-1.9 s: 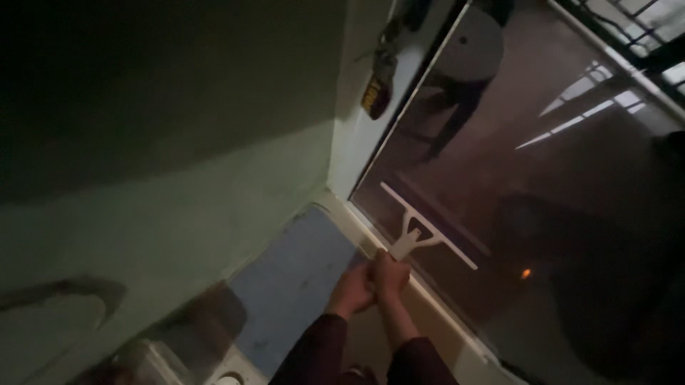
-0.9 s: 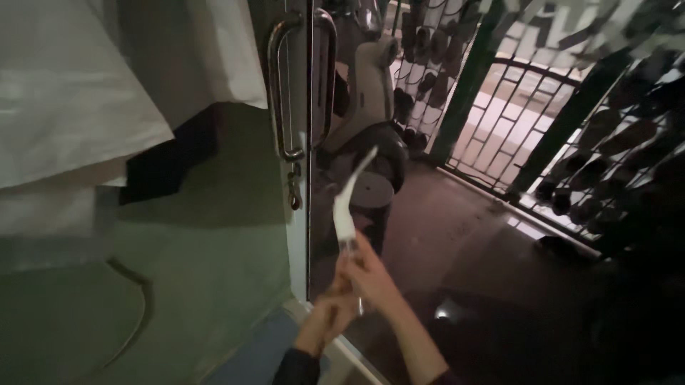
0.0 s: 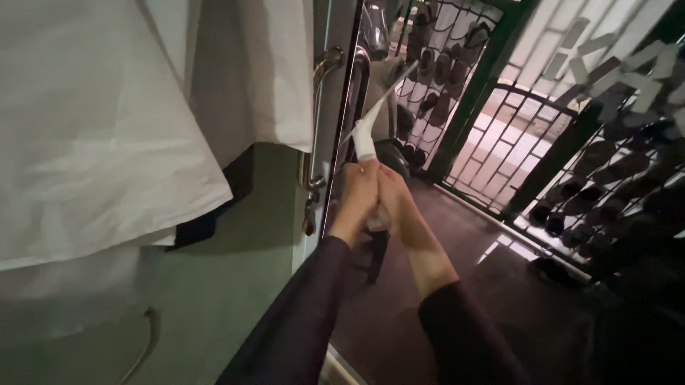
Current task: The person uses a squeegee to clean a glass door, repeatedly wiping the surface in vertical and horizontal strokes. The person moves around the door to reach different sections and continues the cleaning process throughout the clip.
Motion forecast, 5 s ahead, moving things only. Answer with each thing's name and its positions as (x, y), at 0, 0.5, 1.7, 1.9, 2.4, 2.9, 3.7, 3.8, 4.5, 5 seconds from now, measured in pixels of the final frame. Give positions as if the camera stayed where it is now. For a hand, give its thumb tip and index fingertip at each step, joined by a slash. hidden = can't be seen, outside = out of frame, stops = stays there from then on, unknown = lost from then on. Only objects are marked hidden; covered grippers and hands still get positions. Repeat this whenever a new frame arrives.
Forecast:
white squeegee with blue blade: (364, 128) (447, 197) (515, 344) outside outside outside outside outside outside outside
left hand: (372, 157)/(368, 166) (460, 247)/(442, 244) outside outside outside outside outside outside outside outside
right hand: (371, 164)/(359, 164) (451, 249)/(436, 243) outside outside outside outside outside outside outside outside

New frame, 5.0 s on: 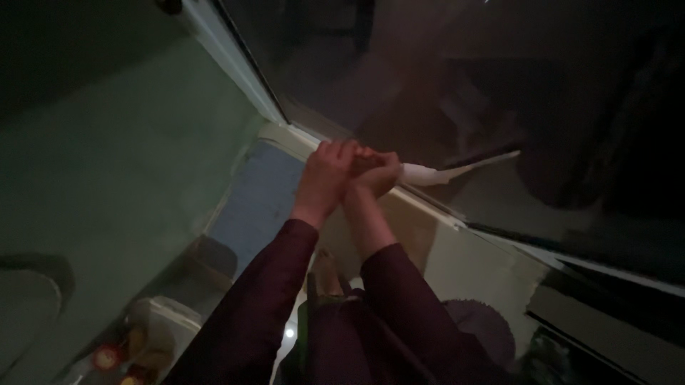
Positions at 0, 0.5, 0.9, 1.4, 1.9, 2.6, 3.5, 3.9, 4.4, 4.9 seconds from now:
white squeegee with blue blade: (437, 176) (364, 141) (285, 121) (259, 98) (269, 101) (246, 98) (277, 98) (343, 147) (436, 203) (428, 215)
left hand: (347, 166)/(352, 148) (275, 140)/(276, 124) (202, 138)/(203, 119) (186, 127)/(183, 106) (217, 164)/(208, 147) (293, 189)/(294, 161) (281, 137)/(285, 136) (345, 184)/(340, 175) (433, 237)/(431, 232) (413, 254)/(416, 246)
right hand: (381, 152)/(375, 158) (309, 125)/(303, 130) (236, 114)/(229, 119) (207, 101)/(205, 103) (221, 137)/(230, 142) (245, 149)/(266, 134) (284, 138)/(293, 137) (339, 182)/(351, 183) (421, 233)/(430, 235) (412, 246)/(414, 247)

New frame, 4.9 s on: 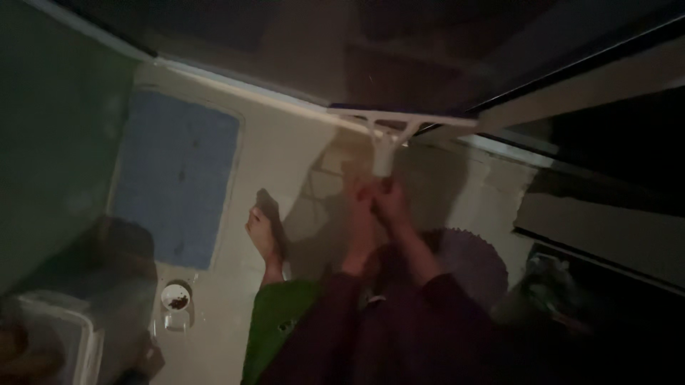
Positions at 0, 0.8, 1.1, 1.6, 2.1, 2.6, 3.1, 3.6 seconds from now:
white squeegee with blue blade: (384, 142) (441, 139) (435, 141) (338, 132) (210, 103) (43, 56) (59, 121) (72, 76)
left hand: (374, 190)/(376, 180) (374, 161)/(372, 151) (360, 152)/(358, 149) (264, 153)/(263, 151) (154, 157)/(144, 146) (30, 149)/(7, 125) (149, 176)/(148, 160) (95, 142)/(118, 124)
right hand: (374, 183)/(377, 183) (411, 140)/(402, 144) (396, 141)/(390, 145) (308, 129)/(300, 135) (179, 112)/(175, 122) (17, 78)/(21, 91) (90, 167)/(80, 127) (116, 114)/(119, 88)

